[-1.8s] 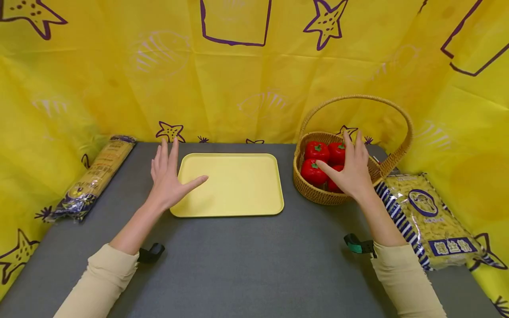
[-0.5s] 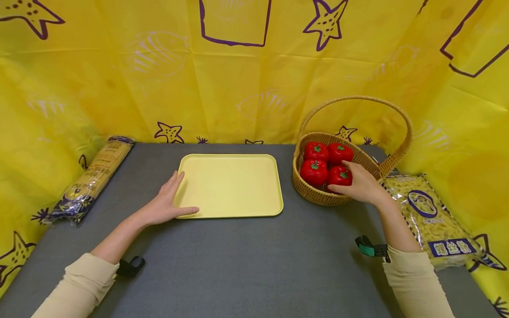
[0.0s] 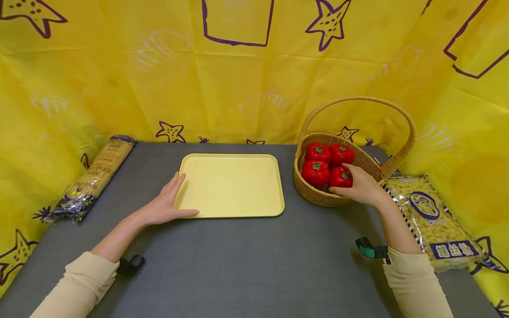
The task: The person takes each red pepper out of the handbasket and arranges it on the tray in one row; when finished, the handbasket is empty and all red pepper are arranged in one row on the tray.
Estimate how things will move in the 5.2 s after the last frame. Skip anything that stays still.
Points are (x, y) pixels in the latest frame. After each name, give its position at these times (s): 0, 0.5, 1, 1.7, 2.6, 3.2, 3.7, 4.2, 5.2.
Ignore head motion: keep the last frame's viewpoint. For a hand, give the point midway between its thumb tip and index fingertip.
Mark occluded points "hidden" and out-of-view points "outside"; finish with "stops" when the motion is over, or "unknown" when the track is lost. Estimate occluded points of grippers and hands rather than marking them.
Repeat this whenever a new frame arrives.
red bell pepper: (341, 179) (341, 179) (342, 178) (348, 168) (328, 159) (294, 159) (273, 162) (256, 167) (220, 169)
right hand: (336, 177) (336, 178) (337, 177) (344, 165) (321, 153) (288, 156) (266, 158) (249, 165) (213, 167)

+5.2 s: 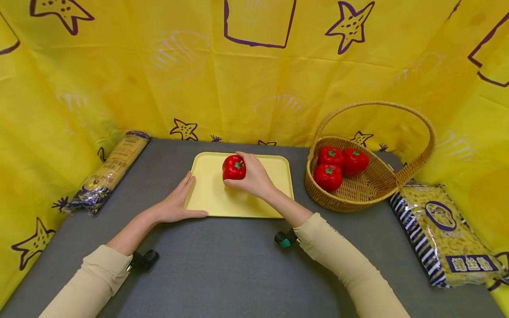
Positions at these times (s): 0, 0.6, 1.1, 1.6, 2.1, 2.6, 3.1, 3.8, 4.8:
red bell pepper: (234, 169) (217, 164) (208, 160) stops
right hand: (226, 167) (210, 161) (201, 157) (199, 157) (200, 159) (201, 157) (210, 158) (226, 165) (266, 173)

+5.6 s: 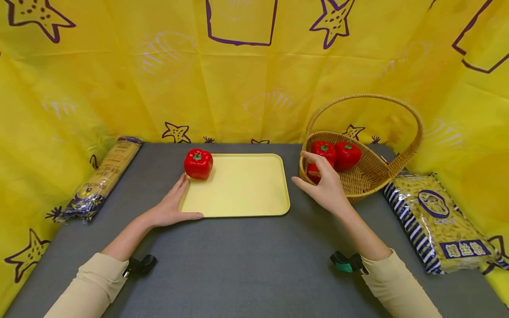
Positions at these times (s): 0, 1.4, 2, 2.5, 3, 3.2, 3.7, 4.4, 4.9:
red bell pepper: (317, 172) (321, 171) (321, 171) (321, 171) (323, 167) (323, 164) (323, 157) (298, 160) (281, 164)
right hand: (296, 167) (321, 168) (322, 170) (322, 170) (323, 165) (324, 162) (324, 155) (299, 158) (280, 160)

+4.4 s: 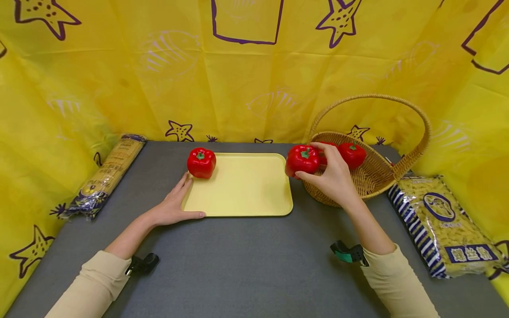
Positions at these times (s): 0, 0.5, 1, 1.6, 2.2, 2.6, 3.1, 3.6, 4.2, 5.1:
red bell pepper: (302, 161) (285, 164) (264, 166) (247, 167) (235, 166) (229, 165) stops
right hand: (303, 159) (284, 161) (262, 163) (245, 164) (232, 163) (225, 162) (224, 161) (223, 160) (224, 160) (241, 157)

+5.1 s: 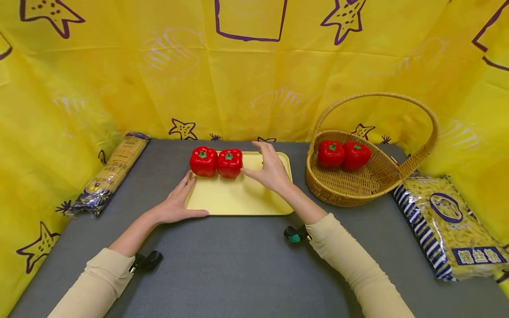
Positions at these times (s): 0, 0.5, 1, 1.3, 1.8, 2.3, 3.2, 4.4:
right hand: (244, 156) (262, 153) (286, 152) (302, 150) (323, 149) (330, 144) (325, 147) (324, 149)

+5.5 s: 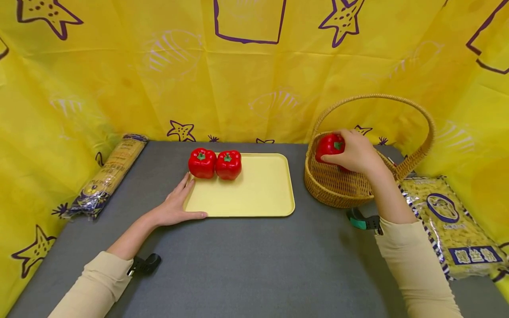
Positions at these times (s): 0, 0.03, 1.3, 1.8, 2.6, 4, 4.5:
red bell pepper: (331, 148) (331, 148) (284, 167) (267, 167) (255, 164) stops
right hand: (326, 145) (326, 146) (279, 166) (262, 164) (248, 161) (246, 160) (252, 157)

